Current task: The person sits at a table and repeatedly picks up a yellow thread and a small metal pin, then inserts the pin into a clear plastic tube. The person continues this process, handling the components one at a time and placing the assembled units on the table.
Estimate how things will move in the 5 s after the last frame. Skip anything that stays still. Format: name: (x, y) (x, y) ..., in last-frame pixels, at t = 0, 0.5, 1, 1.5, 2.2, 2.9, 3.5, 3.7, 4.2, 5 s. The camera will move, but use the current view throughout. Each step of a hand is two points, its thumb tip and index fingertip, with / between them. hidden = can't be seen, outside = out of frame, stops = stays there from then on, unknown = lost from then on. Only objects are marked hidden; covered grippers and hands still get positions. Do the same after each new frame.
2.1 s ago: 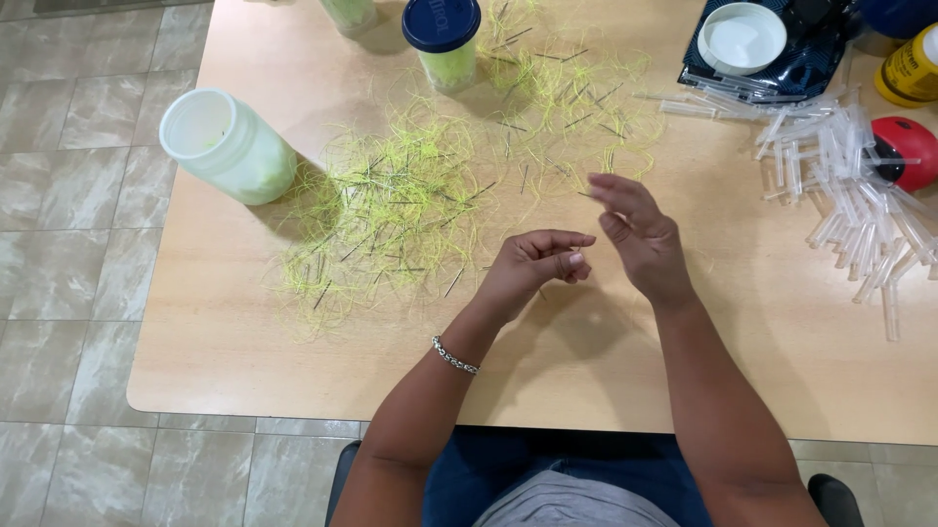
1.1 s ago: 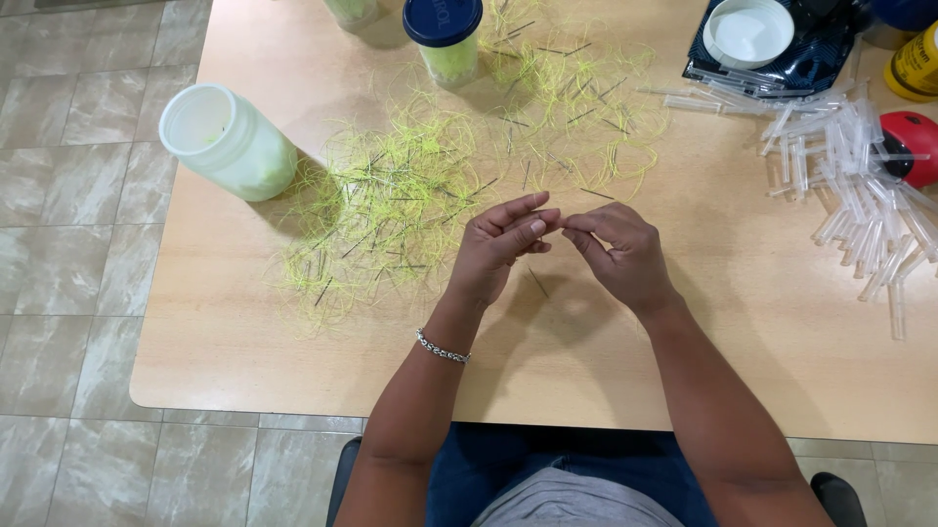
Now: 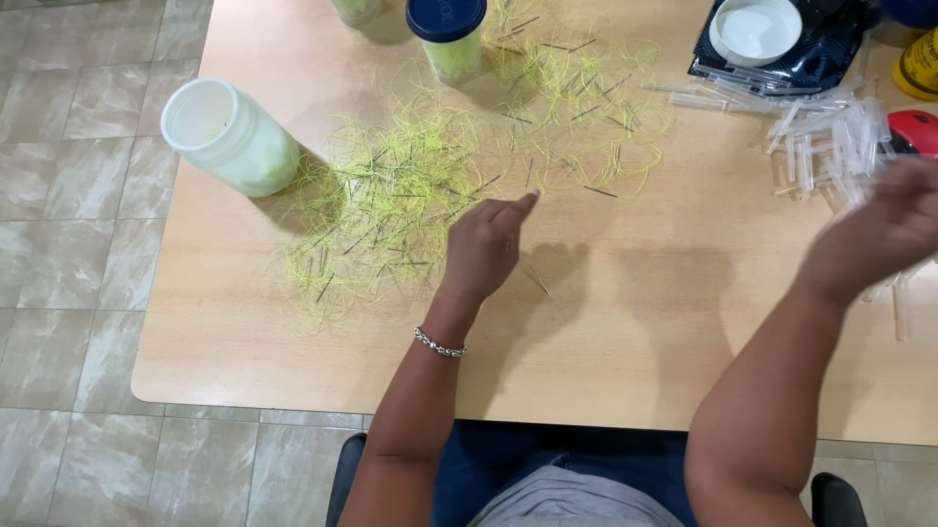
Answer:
yellow thread with metal pin: (536, 195) (431, 153) (539, 204) (573, 226) (578, 238) (545, 201) (529, 194) (535, 197) (565, 226) (567, 240)
left hand: (512, 212)/(533, 195) (445, 179)/(431, 152) (542, 224)/(537, 192) (569, 253)/(573, 223) (571, 268)/(581, 237) (543, 224)/(540, 194) (517, 215)/(530, 196) (533, 221)/(535, 195) (560, 252)/(565, 223) (566, 266)/(572, 243)

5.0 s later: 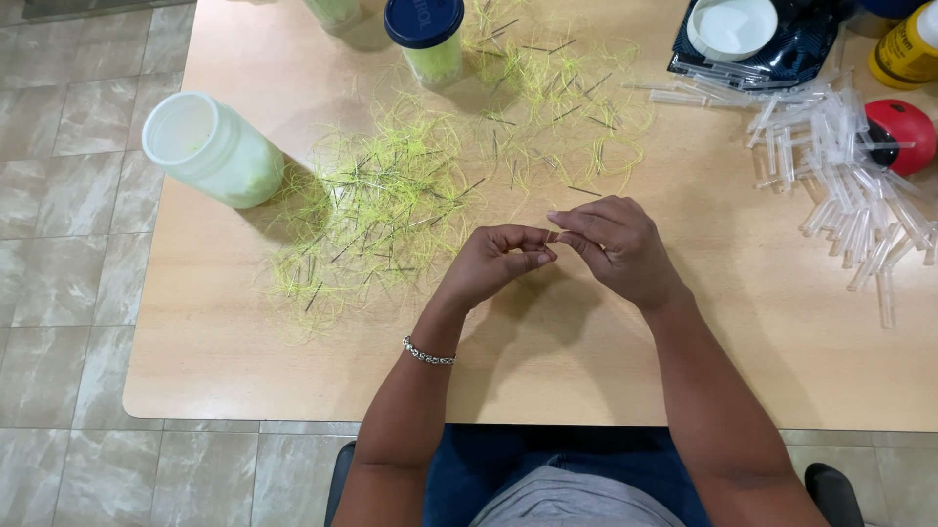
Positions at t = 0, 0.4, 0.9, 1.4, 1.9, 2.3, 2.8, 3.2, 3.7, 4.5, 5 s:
yellow thread with metal pin: (551, 237) (551, 245) (555, 242) (548, 250) (549, 251) (549, 249) (555, 252) (539, 232) (529, 201) (491, 183) (557, 232)
left hand: (551, 263)/(556, 240) (550, 268)/(556, 247) (547, 254)/(544, 223) (550, 268)/(547, 248) (546, 261)/(546, 249) (545, 261)/(549, 247) (545, 271)/(553, 253) (538, 251)/(541, 213) (532, 226)/(526, 202) (494, 205)/(493, 182) (552, 260)/(556, 228)
right hand: (559, 233)/(554, 220) (555, 238)/(556, 237) (560, 229)/(561, 233) (549, 239)/(554, 240) (555, 246)/(556, 231) (560, 246)/(558, 242) (564, 236)/(565, 239) (551, 238)/(551, 234) (556, 237)/(558, 236) (908, 193)/(904, 188) (565, 222)/(554, 213)

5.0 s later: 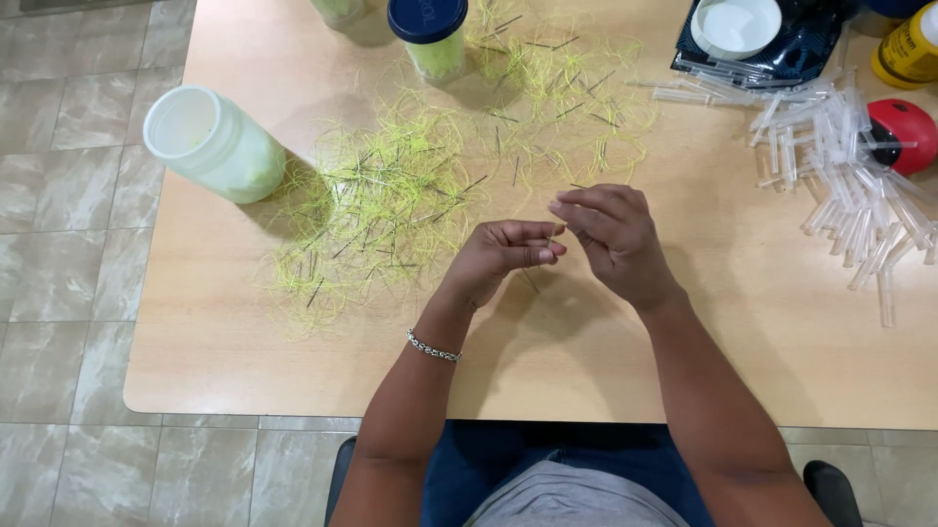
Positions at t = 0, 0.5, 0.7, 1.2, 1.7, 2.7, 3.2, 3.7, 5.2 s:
yellow thread with metal pin: (558, 230) (557, 232) (538, 223) (516, 192) (522, 196) (545, 224) (538, 201) (524, 196) (549, 214)
left hand: (553, 258)/(557, 226) (550, 263)/(557, 229) (538, 237)/(536, 199) (519, 213)/(514, 189) (515, 215)/(522, 196) (543, 249)/(547, 219) (536, 223)/(536, 207) (527, 219)/(526, 199) (543, 230)/(544, 219)
right hand: (567, 220)/(556, 211) (563, 224)/(558, 225) (547, 231)/(544, 231) (555, 239)/(547, 243) (761, 178)/(743, 149) (553, 228)/(552, 226) (551, 232)/(548, 232) (680, 176)/(675, 175) (555, 241)/(544, 241)

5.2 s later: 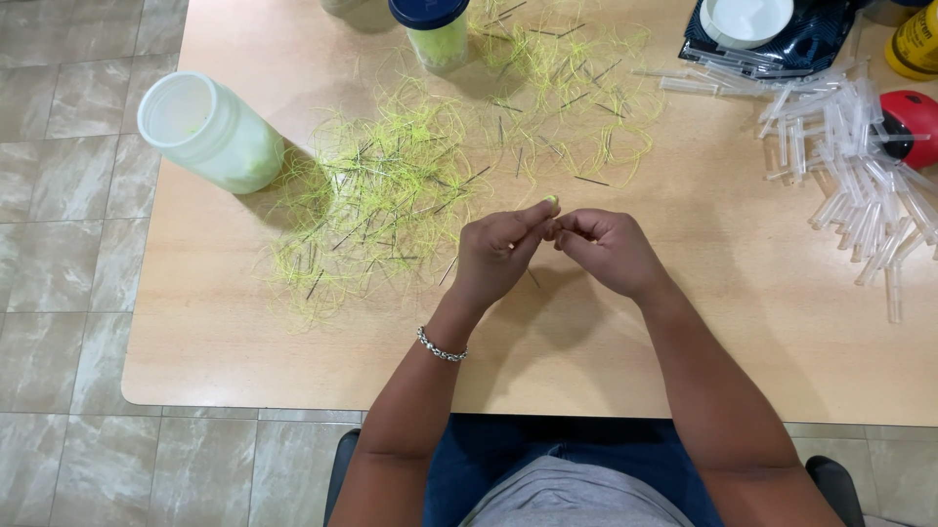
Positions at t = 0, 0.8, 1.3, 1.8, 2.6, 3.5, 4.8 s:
yellow thread with metal pin: (554, 206) (552, 227) (544, 252) (560, 232) (569, 245) (867, 160) (763, 177)
left hand: (548, 222)/(550, 211) (553, 239)/(555, 217) (546, 260)/(537, 208) (555, 246)/(555, 236) (570, 250)/(570, 248) (749, 174)/(739, 172) (634, 243)/(640, 243)
right hand: (560, 234)/(548, 233) (557, 237)/(551, 208) (548, 251)/(548, 248) (568, 230)/(568, 232) (582, 256)/(577, 241) (861, 151)/(851, 159) (776, 169)/(776, 175)

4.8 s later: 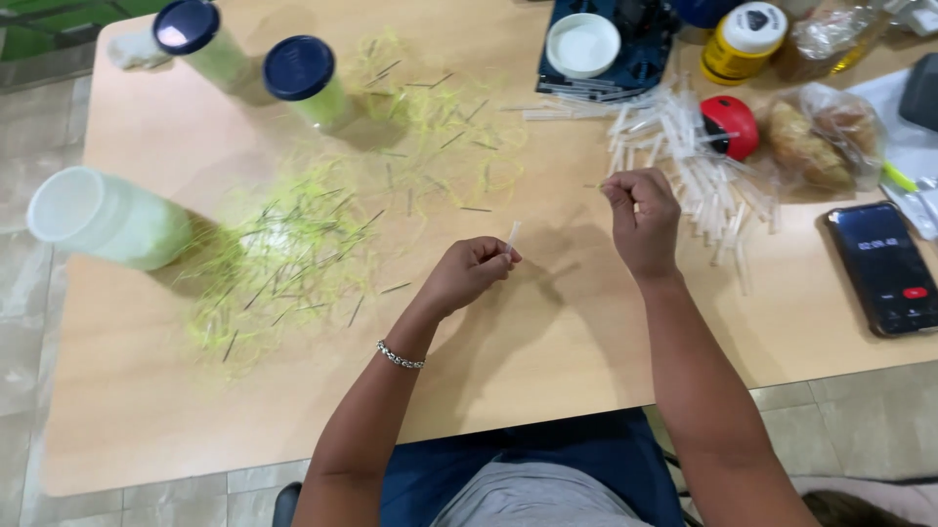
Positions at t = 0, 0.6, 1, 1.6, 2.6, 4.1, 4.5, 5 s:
yellow thread with metal pin: (598, 186) (461, 232) (460, 239) (455, 245) (447, 257) stops
clear plastic tube: (511, 239) (469, 260) (429, 248) (440, 249) (442, 260) (428, 259) (432, 261) (436, 260)
left hand: (507, 259)/(516, 258) (459, 266)/(475, 260) (427, 252)/(439, 233) (434, 255)/(445, 248) (446, 258)/(451, 252) (435, 260)/(434, 243) (442, 262)/(440, 245) (439, 261)/(444, 250)
right hand: (605, 178)/(608, 183) (469, 225)/(469, 231) (470, 230)/(471, 233) (462, 238)/(464, 242) (445, 251)/(453, 253) (471, 248)/(469, 242) (463, 256)/(459, 247) (467, 258)/(467, 247)

